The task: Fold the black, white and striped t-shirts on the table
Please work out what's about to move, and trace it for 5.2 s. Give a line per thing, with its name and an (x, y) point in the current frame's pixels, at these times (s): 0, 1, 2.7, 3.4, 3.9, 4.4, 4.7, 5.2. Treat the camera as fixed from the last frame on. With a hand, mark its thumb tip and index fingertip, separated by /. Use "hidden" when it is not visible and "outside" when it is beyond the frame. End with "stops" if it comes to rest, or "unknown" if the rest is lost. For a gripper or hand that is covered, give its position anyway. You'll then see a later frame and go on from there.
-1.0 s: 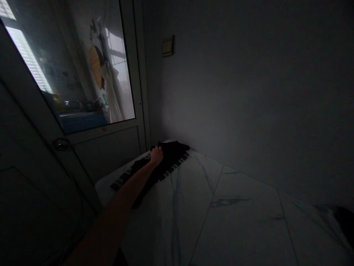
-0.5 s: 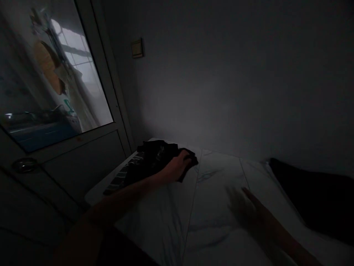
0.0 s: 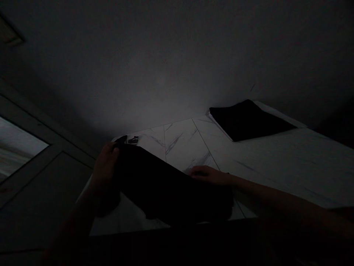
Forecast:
black t-shirt: (166, 191) (184, 198) (224, 195) (206, 206) (201, 198) (197, 182) (161, 34) (147, 74)
left hand: (118, 148)/(121, 147) (154, 180)/(158, 178) (167, 202)/(169, 199) (190, 193)/(194, 190) (166, 172)/(172, 170) (147, 152)/(150, 152) unknown
right hand: (191, 179)/(189, 181) (218, 193)/(212, 192) unknown

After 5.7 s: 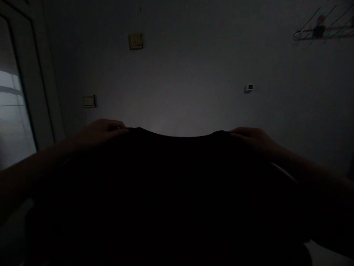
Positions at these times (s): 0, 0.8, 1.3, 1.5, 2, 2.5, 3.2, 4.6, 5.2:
black t-shirt: (174, 203) (174, 250) (175, 238) (173, 219) (178, 206) (178, 206) (180, 205) (181, 207) (176, 210)
right hand: (228, 136)/(227, 140) (197, 191)/(196, 192) (197, 179)/(197, 179) (197, 160)/(197, 160) (185, 180)/(184, 181) (186, 192)/(185, 183) (187, 186)/(187, 183) (157, 221)/(163, 214) (183, 190)/(181, 191)

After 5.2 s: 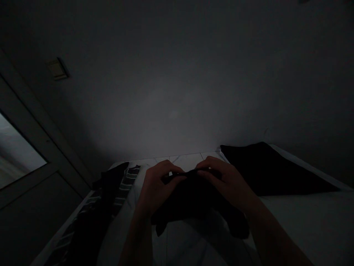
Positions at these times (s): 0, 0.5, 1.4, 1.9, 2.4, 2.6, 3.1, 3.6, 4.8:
black t-shirt: (191, 198) (179, 151) (196, 215) (190, 224) (196, 219) (194, 214) (190, 209) (186, 200) (196, 206)
left hand: (182, 173)/(183, 174) (126, 98)/(122, 95) unknown
right hand: (199, 171)/(196, 173) (234, 88)/(231, 90) unknown

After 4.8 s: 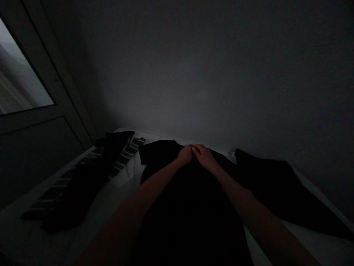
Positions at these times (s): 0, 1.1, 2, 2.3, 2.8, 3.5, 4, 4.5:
black t-shirt: (191, 196) (185, 193) (180, 203) (182, 198) (183, 199) (182, 201) (183, 196) (183, 196)
left hand: (195, 150)/(193, 147) (143, 144)/(143, 141) (124, 245)/(127, 224) (119, 260)/(122, 237) (110, 253)/(120, 241) (111, 255)/(119, 247) outside (168, 201)/(166, 184)
right hand: (193, 148)/(189, 145) (164, 146)/(168, 142) outside outside outside outside outside (191, 217)/(195, 198)

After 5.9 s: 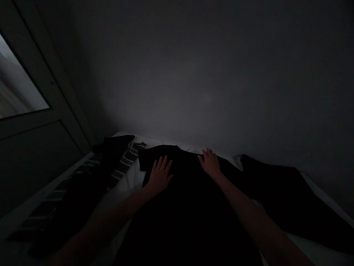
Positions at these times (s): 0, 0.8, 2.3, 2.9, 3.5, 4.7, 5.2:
black t-shirt: (188, 199) (188, 199) (186, 215) (188, 214) (191, 217) (191, 217) (192, 211)
left hand: (172, 174)/(171, 161) (202, 254)/(214, 241) outside outside outside outside/(186, 229) (125, 261)/(124, 249)
right hand: (198, 157)/(201, 151) outside outside outside outside (169, 160)/(166, 158) (153, 155)/(146, 150)

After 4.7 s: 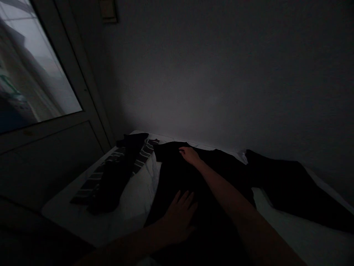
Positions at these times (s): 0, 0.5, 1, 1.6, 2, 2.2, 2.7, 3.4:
black t-shirt: (202, 194) (201, 194) (208, 197) (210, 201) (211, 204) (211, 205) (210, 206) (209, 201)
left hand: (198, 229)/(198, 204) (151, 225)/(148, 218) (158, 247)/(167, 243) (166, 251)/(180, 248) (174, 255)/(183, 252) (175, 256)/(183, 252) (191, 173)/(195, 171) (197, 158)/(196, 152)
right hand: (181, 152)/(178, 150) (165, 149)/(159, 145) (185, 140)/(184, 139) (194, 152)/(195, 148) (201, 155)/(195, 152) (204, 155)/(198, 155) (197, 159)/(205, 156) (202, 159)/(199, 155)

